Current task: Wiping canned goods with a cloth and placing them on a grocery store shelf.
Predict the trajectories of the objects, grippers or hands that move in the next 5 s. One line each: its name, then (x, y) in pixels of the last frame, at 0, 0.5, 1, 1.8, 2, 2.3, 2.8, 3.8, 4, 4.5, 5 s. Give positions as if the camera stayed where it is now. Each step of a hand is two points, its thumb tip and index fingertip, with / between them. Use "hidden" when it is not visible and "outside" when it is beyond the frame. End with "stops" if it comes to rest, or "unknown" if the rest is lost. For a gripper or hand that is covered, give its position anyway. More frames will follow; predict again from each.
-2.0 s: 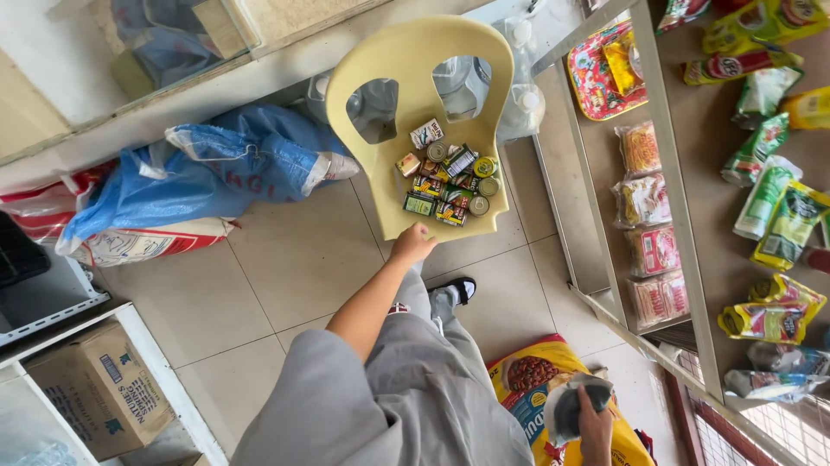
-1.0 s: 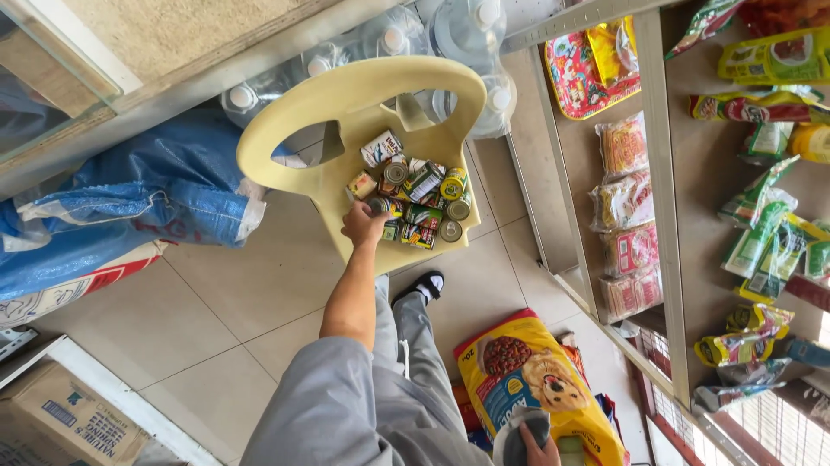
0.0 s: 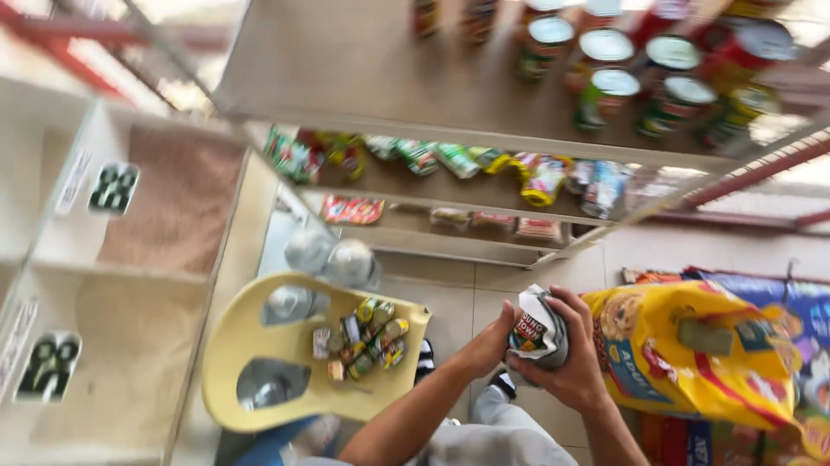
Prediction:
green and yellow Young's Town sardine can: (529, 333) (797, 365) outside outside outside outside outside outside outside outside outside
gray wiping cloth: (550, 329) outside outside outside outside outside outside outside outside outside outside
left hand: (502, 305)/(544, 312) (787, 349)/(790, 325) outside outside outside outside outside outside outside outside outside
right hand: (515, 361)/(545, 299) (763, 380)/outside outside outside outside outside outside outside outside outside outside

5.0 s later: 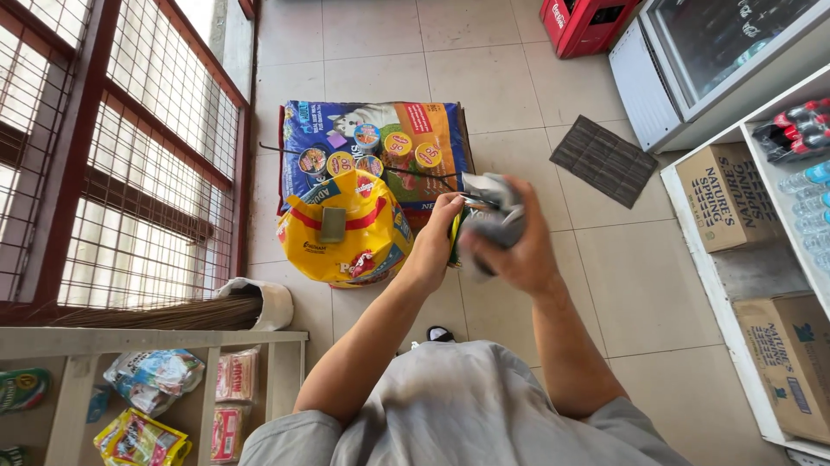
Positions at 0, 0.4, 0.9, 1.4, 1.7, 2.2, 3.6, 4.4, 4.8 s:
green and yellow Young's Town sardine can: (463, 233) (439, 250) (435, 241) (443, 234) (460, 248) (498, 246) (441, 335) (410, 387) (430, 350)
gray wiping cloth: (493, 219) (473, 233) (449, 246) (457, 244) (475, 244) (520, 245) (470, 317) (423, 409) (461, 341)
left hand: (457, 196)/(474, 196) (444, 210)/(450, 213) (423, 194)/(432, 201) (417, 203)/(441, 216) (435, 202)/(463, 219) (491, 215)/(496, 215) (428, 285)/(442, 277) (399, 356)/(407, 348) (426, 327)/(433, 320)
right hand: (454, 246)/(489, 185) (433, 248)/(467, 196) (410, 268)/(448, 203) (416, 268)/(453, 202) (439, 279)/(475, 202) (475, 281)/(516, 207) (440, 315)/(456, 277) (381, 454)/(428, 362) (432, 357)/(462, 309)

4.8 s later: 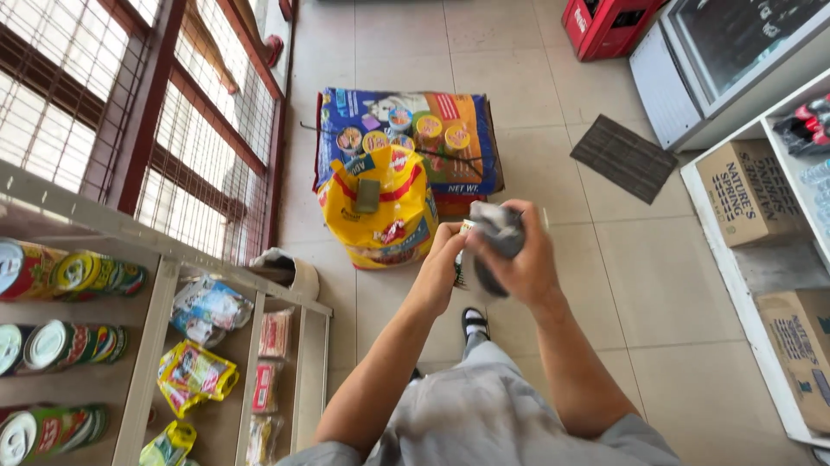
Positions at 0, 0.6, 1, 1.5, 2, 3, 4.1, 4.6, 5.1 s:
green and yellow Young's Town sardine can: (464, 256) (552, 180) (595, 142) (581, 126) (546, 151) (407, 234) (275, 366) (287, 386) (337, 405)
gray wiping cloth: (494, 239) (575, 180) (625, 132) (622, 109) (586, 116) (430, 222) (275, 331) (260, 354) (271, 366)
left hand: (463, 234)/(468, 233) (545, 161)/(545, 160) (579, 109)/(590, 120) (575, 93)/(573, 90) (536, 117)/(541, 121) (374, 214)/(389, 214) (235, 344)/(242, 311) (235, 411)/(227, 371) (308, 431)/(290, 419)
right hand: (468, 252)/(495, 213) (540, 212)/(565, 143) (590, 150)/(616, 90) (592, 137)/(613, 65) (561, 125)/(574, 90) (408, 249)/(407, 190) (252, 347)/(235, 295) (269, 386)/(217, 354) (256, 384)/(248, 369)

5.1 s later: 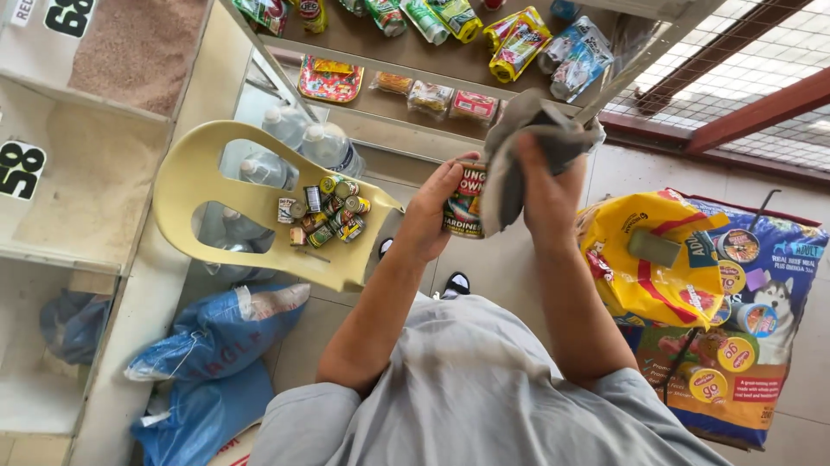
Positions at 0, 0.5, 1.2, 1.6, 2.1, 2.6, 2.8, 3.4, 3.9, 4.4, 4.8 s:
green and yellow Young's Town sardine can: (466, 201) (465, 189) (427, 82) (444, 91) (514, 114) (536, 136) (545, 145) (570, 172) (579, 210) (592, 299) (603, 375)
gray wiping cloth: (534, 151) (503, 169) (447, 89) (545, 83) (525, 107) (589, 144) (614, 161) (586, 188) (585, 224) (591, 356) (595, 419)
left hand: (456, 169)/(472, 155) (434, 133)/(486, 144) (404, 45)/(460, 49) (458, 137)/(470, 49) (520, 135)/(545, 74) (593, 162)/(626, 89) (604, 171)/(636, 98) (586, 195)/(627, 146) (584, 249)/(637, 221) (562, 359)/(632, 365) (568, 391)/(658, 411)
right hand: (524, 134)/(542, 129) (476, 167)/(497, 144) (407, 106)/(452, 56) (543, 91)/(550, 85) (509, 117)/(523, 75) (568, 171)/(586, 124) (592, 182)/(603, 138) (563, 205)/(574, 168) (560, 229)/(584, 203) (577, 344)/(611, 337) (583, 409)/(610, 395)

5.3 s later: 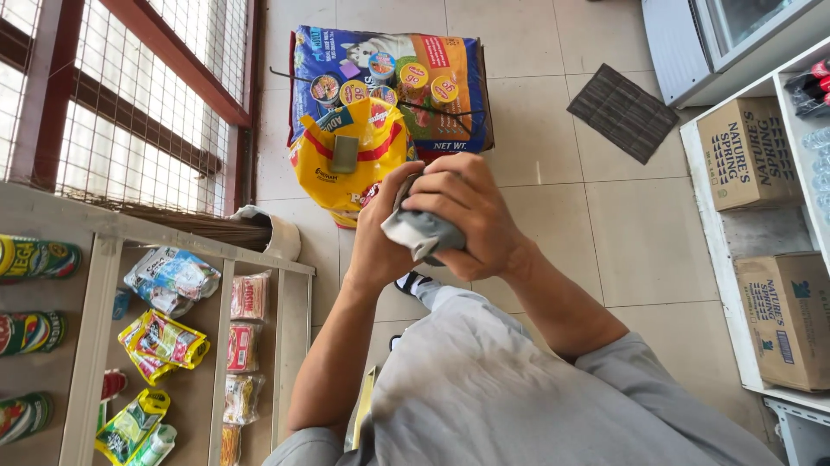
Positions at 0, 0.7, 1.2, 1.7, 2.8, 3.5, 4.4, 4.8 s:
green and yellow Young's Town sardine can: (407, 207) (402, 168) (397, 166) (396, 175) (367, 180) (390, 197) (389, 204) (393, 207)
gray wiping cloth: (424, 227) (428, 180) (425, 175) (420, 177) (399, 199) (420, 191) (415, 209) (420, 202)
left hand: (437, 226)/(419, 161) (427, 206)/(415, 116) (429, 199)/(406, 107) (419, 200)/(399, 114) (404, 206)/(377, 118) (422, 230)/(409, 144) (426, 247)/(401, 135) (423, 248)/(398, 136)
right hand: (419, 241)/(404, 206) (422, 204)/(402, 173) (426, 186)/(403, 160) (411, 181)/(405, 156) (399, 215)/(385, 193) (415, 201)/(402, 186) (422, 211)/(393, 210) (439, 208)/(400, 202)

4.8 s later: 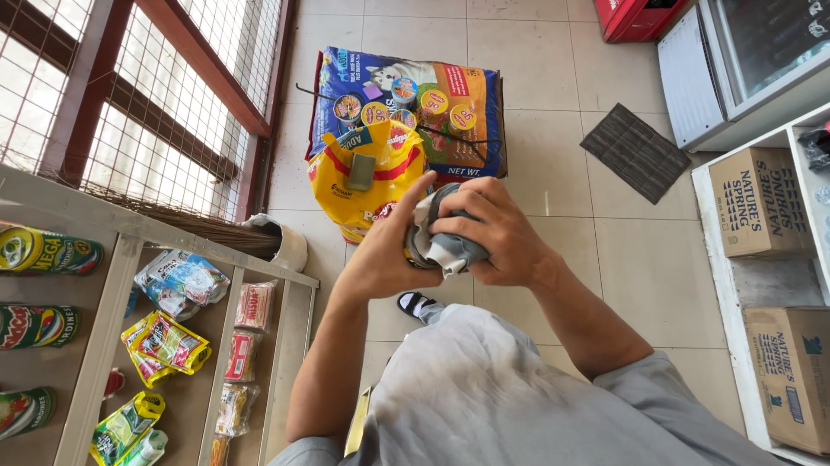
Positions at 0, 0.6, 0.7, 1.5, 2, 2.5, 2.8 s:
green and yellow Young's Town sardine can: (420, 237) (397, 244) (380, 237) (320, 260) (353, 212) (428, 154) (457, 146)
gray wiping cloth: (449, 234) (439, 246) (447, 220) (352, 249) (380, 199) (461, 150) (490, 142)
left hand: (446, 279)/(432, 170) (429, 271)/(402, 171) (407, 239)/(374, 172) (274, 260)/(306, 244) (308, 202)/(334, 184) (391, 111)/(423, 120) (426, 98)/(454, 112)
right hand: (466, 242)/(429, 233) (436, 258)/(418, 226) (448, 220)/(424, 187) (356, 290)/(327, 236) (379, 238)/(350, 188) (441, 174)/(445, 129) (466, 165)/(481, 122)

